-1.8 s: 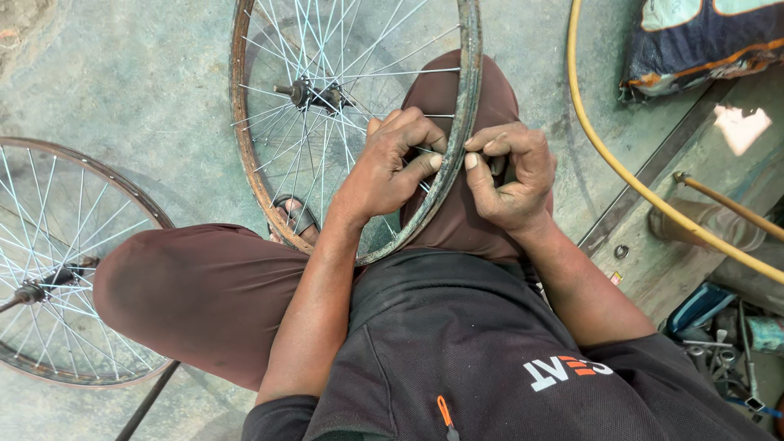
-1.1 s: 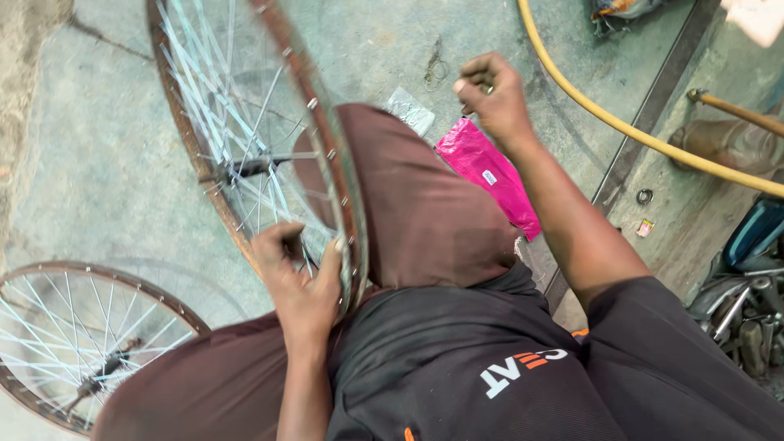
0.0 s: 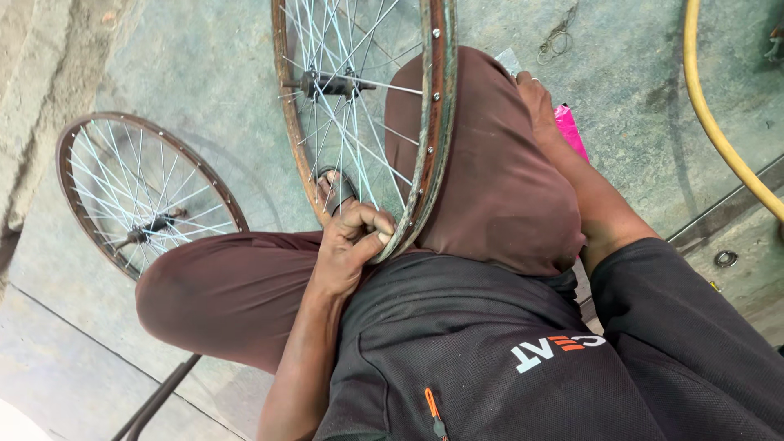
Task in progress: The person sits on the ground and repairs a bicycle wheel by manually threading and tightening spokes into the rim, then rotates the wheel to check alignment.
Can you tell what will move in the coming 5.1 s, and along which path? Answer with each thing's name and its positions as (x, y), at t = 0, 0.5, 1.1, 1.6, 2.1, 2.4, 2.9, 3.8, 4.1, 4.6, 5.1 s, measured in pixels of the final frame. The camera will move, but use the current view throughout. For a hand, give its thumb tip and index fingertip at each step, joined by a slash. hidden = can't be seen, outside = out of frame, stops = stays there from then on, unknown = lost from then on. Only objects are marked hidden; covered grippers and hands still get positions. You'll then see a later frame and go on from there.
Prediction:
rusty spoked bicycle wheel: (361, 83) (351, 102) (321, 149) (303, 171) (311, 163) (315, 162) stops
small metal spoke nipple: hidden hidden (570, 129) (400, 253) hidden hidden hidden hidden hidden hidden hidden
left hand: (387, 237)/(386, 232) (401, 226)/(393, 215) (411, 225)/(415, 208) (405, 225)/(411, 206) (416, 228)/(422, 212) (419, 226)/(422, 212) (423, 226)/(425, 210) (421, 227)/(422, 211) (423, 222)/(424, 207) (424, 223)/(427, 210) (426, 228)/(432, 207)
right hand: (503, 89)/(515, 87) (496, 93)/(505, 80) (582, 130)/(569, 119) (419, 258)/(400, 251) (421, 261)/(399, 235) (429, 255)/(423, 250) (434, 250)/(432, 247) (432, 249)/(435, 240) (433, 246)/(437, 238) (431, 252)/(431, 246) (431, 250)/(435, 246)

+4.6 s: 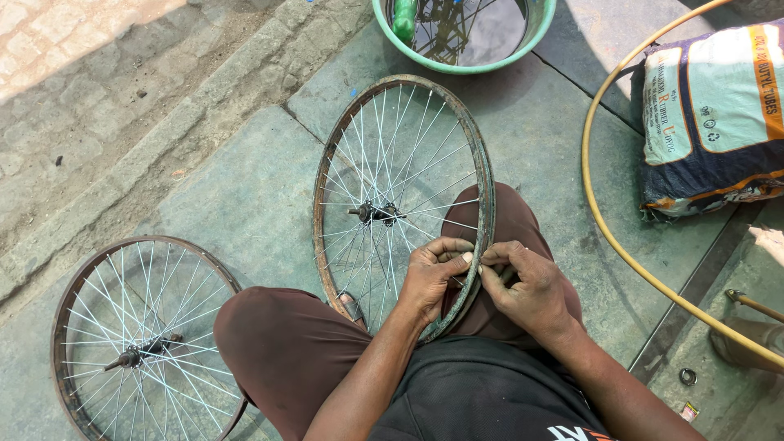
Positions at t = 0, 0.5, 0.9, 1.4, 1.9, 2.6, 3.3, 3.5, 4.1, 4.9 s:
left hand: (471, 256)/(471, 250) (473, 260)/(474, 249) (477, 264)/(479, 258) (481, 259)/(483, 261) (480, 249)/(483, 261) (480, 241)/(475, 263) (477, 240)/(472, 263) (476, 243)/(472, 258) (434, 255)/(425, 241) (364, 208)/(343, 204)
right hand: (483, 266)/(487, 255) (482, 267)/(490, 255) (484, 269)/(493, 260) (486, 267)/(495, 265) (483, 265)/(495, 264) (484, 264)/(494, 260) (484, 262)/(492, 260) (484, 261)/(492, 258) (483, 260)/(489, 254) (476, 249)/(488, 241)

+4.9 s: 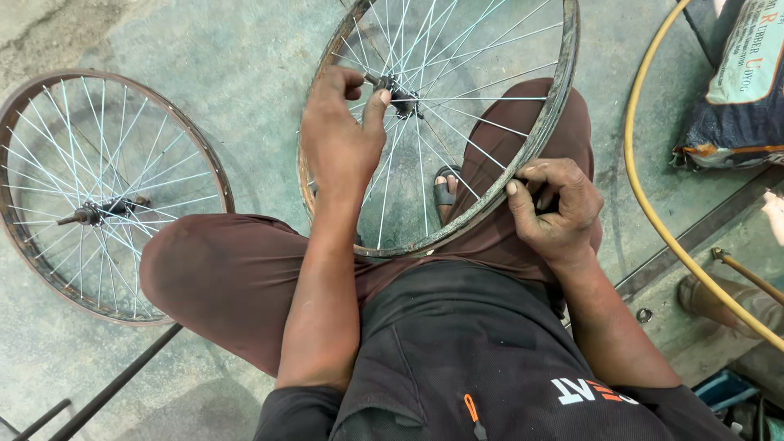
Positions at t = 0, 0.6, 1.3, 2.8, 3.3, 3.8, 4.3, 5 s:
rusty spoked bicycle wheel: (435, 104) (424, 97) (416, 89) (423, 87) (418, 91) (420, 86) (426, 88) (416, 98)
left hand: (382, 99)/(356, 88) (381, 134)/(363, 133) (391, 137)/(386, 136) (382, 133)/(377, 139) (385, 123)/(394, 137) (385, 119)/(394, 131) (399, 120)/(404, 136) (410, 133)/(407, 140)
right hand: (511, 182)/(532, 176) (511, 177)/(524, 173) (426, 133)/(421, 117) (410, 141)/(418, 133) (390, 180)/(386, 149) (396, 188)/(392, 173) (395, 197)/(394, 175) (547, 58)/(566, 24)

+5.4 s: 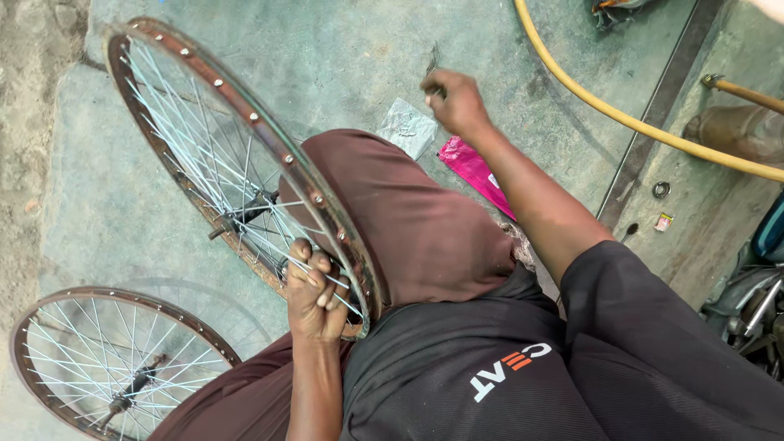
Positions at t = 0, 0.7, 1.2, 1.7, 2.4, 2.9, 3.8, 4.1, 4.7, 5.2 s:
rusty spoked bicycle wheel: (245, 184) (259, 178) (236, 226) (232, 256) (233, 259) (225, 254) (214, 256) (215, 258) (232, 259) (240, 267)
small metal spoke nipple: hidden hidden (434, 155) (353, 289) (354, 284) (358, 272) hidden hidden hidden hidden
left hand: (316, 269)/(304, 255) (337, 258)/(323, 242) (321, 258)/(312, 247) (330, 264)/(320, 244) (325, 269)/(316, 249) (326, 266)/(318, 247) (336, 287)/(318, 277) (350, 282)/(343, 263) (357, 279)/(346, 254) (359, 280)/(344, 257)
right hand: (429, 96)/(423, 84) (416, 117)/(418, 115) (444, 151)/(437, 151) (368, 292)/(363, 306) (368, 283)/(374, 298) (375, 273)/(380, 285) (368, 270)/(372, 284) (366, 285)/(367, 295) (371, 280)/(372, 287) (372, 281)/(371, 289)

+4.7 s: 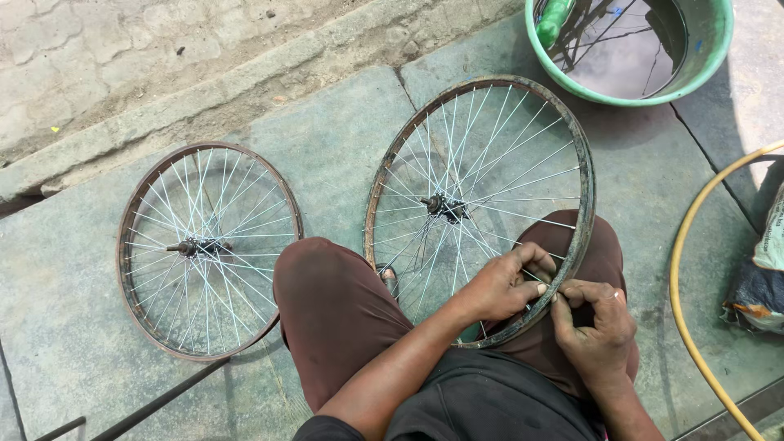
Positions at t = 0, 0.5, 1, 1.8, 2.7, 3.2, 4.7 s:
rusty spoked bicycle wheel: (478, 208) (479, 216) (481, 215) (483, 219) (484, 216) (490, 209) (504, 205)
left hand: (545, 285)/(553, 264) (538, 290)/(544, 267) (542, 284)/(545, 272) (550, 288)/(550, 285) (548, 286)/(547, 285) (550, 280)/(549, 278) (553, 272)/(542, 282)
right hand: (556, 294)/(570, 293) (558, 295)/(571, 292) (558, 299)/(571, 294) (564, 295)/(579, 299) (565, 295)/(581, 292) (567, 291)/(583, 289) (638, 278)/(661, 269)

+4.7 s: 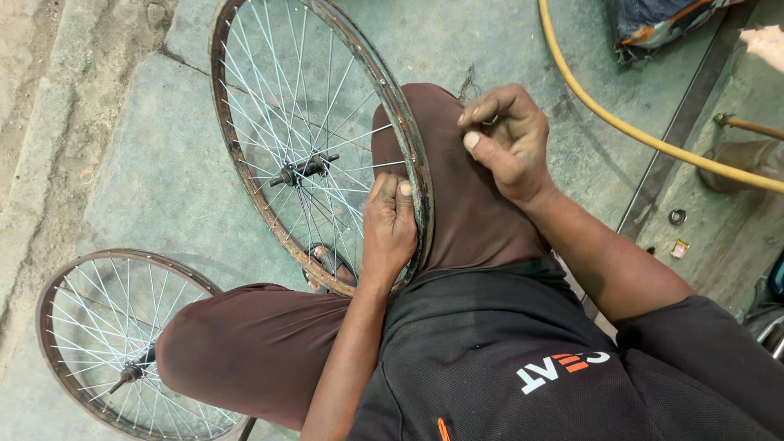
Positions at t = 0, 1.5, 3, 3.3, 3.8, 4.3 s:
rusty spoked bicycle wheel: (318, 149) (332, 117) (316, 153) (335, 151) (340, 145) (336, 138)
small metal spoke nipple: hidden hidden (407, 221) (428, 184) (424, 195) hidden
left hand: (408, 179)/(409, 192) (373, 185)/(382, 190) (400, 218)/(390, 209) (406, 189)/(397, 184) (405, 189)/(398, 181) (413, 187)/(401, 178)
right hand: (474, 137)/(485, 116) (453, 126)/(452, 124) (421, 223)/(411, 221) (438, 184)/(435, 174) (438, 203)/(432, 194) (436, 206)/(434, 197)

